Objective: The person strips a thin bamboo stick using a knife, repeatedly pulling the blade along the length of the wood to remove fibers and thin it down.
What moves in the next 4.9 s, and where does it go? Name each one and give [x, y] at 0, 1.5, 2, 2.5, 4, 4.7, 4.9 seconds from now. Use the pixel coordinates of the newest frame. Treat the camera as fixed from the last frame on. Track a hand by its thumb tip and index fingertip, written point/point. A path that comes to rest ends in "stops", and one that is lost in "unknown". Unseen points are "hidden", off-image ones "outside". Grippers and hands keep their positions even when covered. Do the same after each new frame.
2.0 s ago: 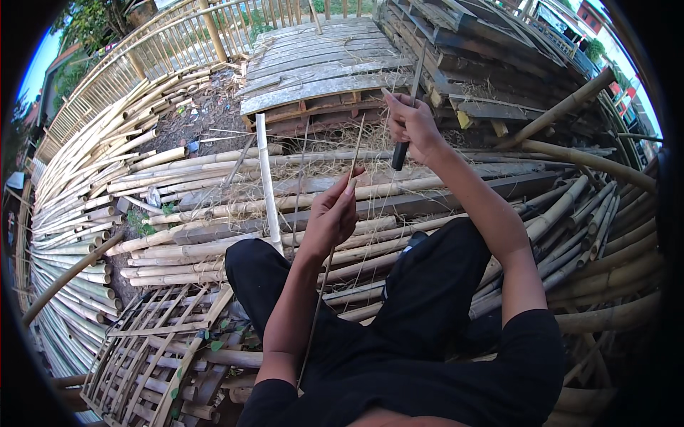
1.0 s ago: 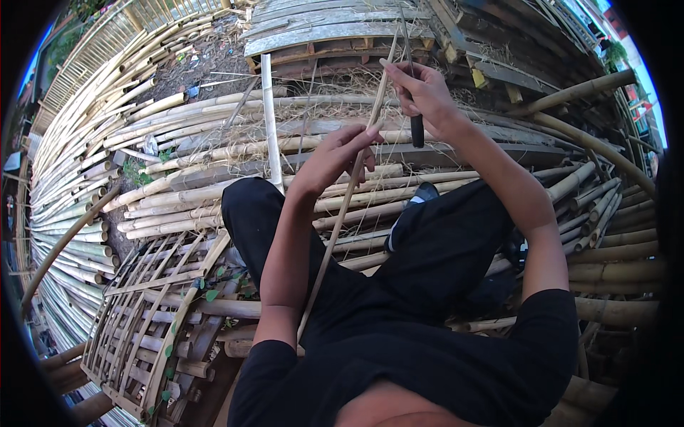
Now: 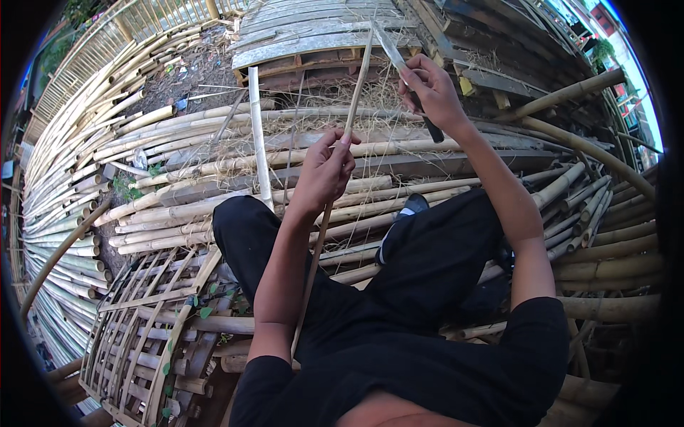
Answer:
black-handled knife: [408, 81] [395, 63] [389, 68] [384, 73] [381, 76] [381, 83] [386, 91]
left hand: [349, 137]/[359, 144] [351, 139]/[353, 157] [344, 139]/[347, 156] [341, 138]/[345, 156] [341, 144]/[345, 161] stops
right hand: [402, 71]/[404, 75] [400, 49]/[404, 56] [393, 53]/[400, 62] [387, 68]/[393, 74] [379, 74]/[389, 86] [380, 80]/[390, 91] [383, 83]/[395, 103]

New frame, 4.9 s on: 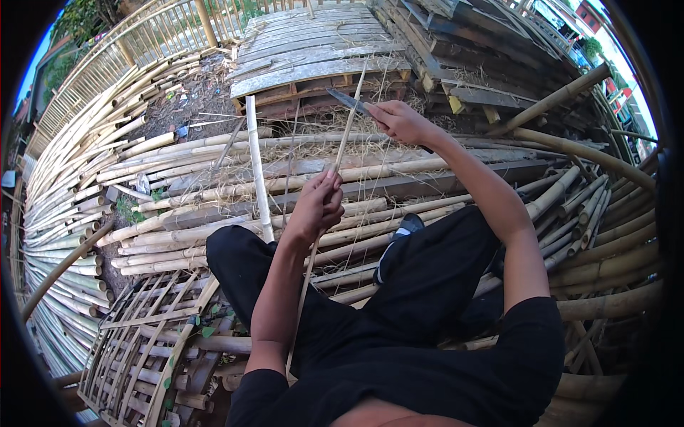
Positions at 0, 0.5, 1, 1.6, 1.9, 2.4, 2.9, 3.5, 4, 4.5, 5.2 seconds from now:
black-handled knife: [372, 115] [372, 117] [367, 115] [366, 117] [374, 130] [375, 112] [376, 109] [392, 103] [383, 89] [378, 96] [381, 90]
left hand: [332, 169]/[337, 188] [333, 171]/[337, 189] [330, 170]/[335, 186] [328, 170]/[333, 186] [330, 173]/[334, 188] [325, 165]/[334, 181] [329, 165]/[341, 176] [326, 164]/[339, 178] [331, 166]/[339, 192] [346, 179]/[337, 149] [347, 184]/[341, 145]
right hand: [369, 108]/[381, 126] [368, 114]/[380, 126] [367, 112]/[377, 122] [365, 114]/[378, 126] [366, 127]/[378, 144] [361, 109]/[365, 123] [357, 121]/[360, 123] [385, 91]/[384, 106] [380, 83]/[386, 97] [378, 92]/[384, 102] [379, 92]/[368, 71]

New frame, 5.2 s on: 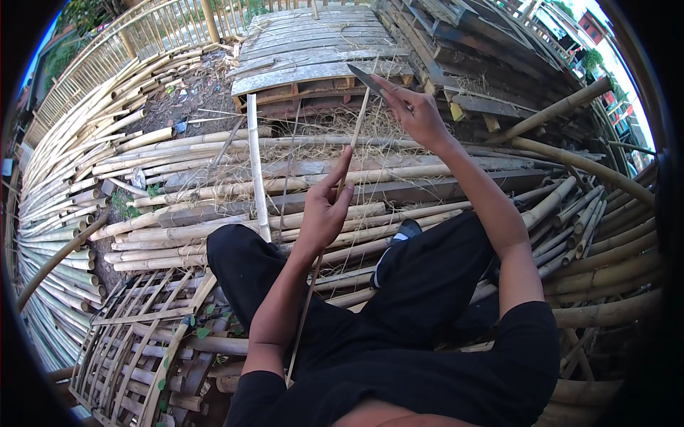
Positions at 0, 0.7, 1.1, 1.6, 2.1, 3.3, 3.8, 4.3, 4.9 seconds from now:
thin bamboo stick: [333, 210] [328, 209] [328, 210] [323, 208] stops
left hand: [352, 189]/[347, 149] [345, 191]/[343, 150] [343, 190]/[341, 149] [342, 187]/[338, 147] [342, 191]/[340, 149] stops
right hand: [387, 98]/[377, 76] [383, 99]/[370, 79] [387, 92]/[375, 70] [387, 89]/[374, 66] [393, 91]/[379, 67] [390, 87]/[379, 67] [376, 100]/[363, 81] [380, 94]/[367, 73] [383, 89]/[372, 71]

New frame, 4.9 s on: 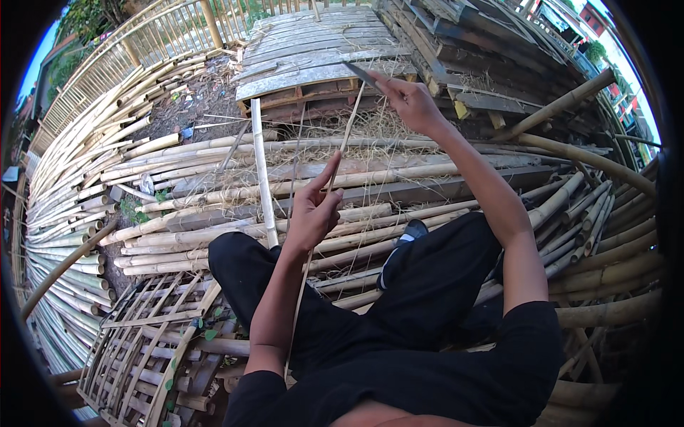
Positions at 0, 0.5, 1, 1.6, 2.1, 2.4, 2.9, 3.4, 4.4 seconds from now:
black-handled knife: [386, 92] [386, 93] [380, 101] [380, 122] [375, 140] [375, 127] [377, 113] [367, 109] [362, 114]
left hand: [341, 197]/[336, 156] [338, 196]/[333, 155] [340, 194]/[332, 155] [326, 173]/[343, 184] [324, 171]/[343, 175] [320, 170]/[345, 166] [320, 169]/[334, 181] [321, 173]/[331, 188] [324, 177]/[332, 190]
right hand: [382, 90]/[370, 72] [380, 89]/[369, 70] [376, 102]/[377, 90] [384, 126]/[373, 116] [382, 151]/[370, 140] [381, 143]/[379, 136] [384, 120]/[384, 123] [374, 111]/[386, 123] [364, 108]/[380, 121]

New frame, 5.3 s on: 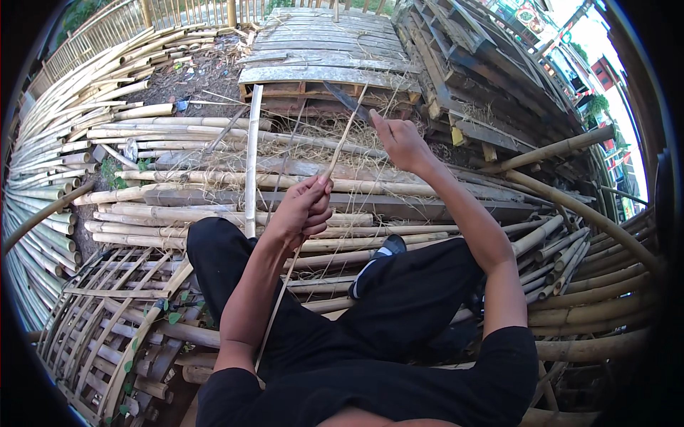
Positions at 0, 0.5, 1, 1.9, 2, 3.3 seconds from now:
thin bamboo stick: [309, 221] [311, 226] [311, 225] [336, 213] [334, 214] [327, 218]
black-handled knife: [371, 120] [372, 129] [372, 138] [394, 120] [393, 118] [390, 132]
left hand: [323, 175]/[328, 191] [326, 184]/[330, 199] [329, 186]/[331, 200] [344, 196]/[351, 214] [341, 194]/[349, 212] [339, 188]/[347, 208]
right hand: [376, 116]/[385, 134] [378, 132]/[389, 150] [378, 135]/[393, 162] [400, 126]/[389, 146] [399, 126]/[388, 145] [397, 131]/[405, 162]

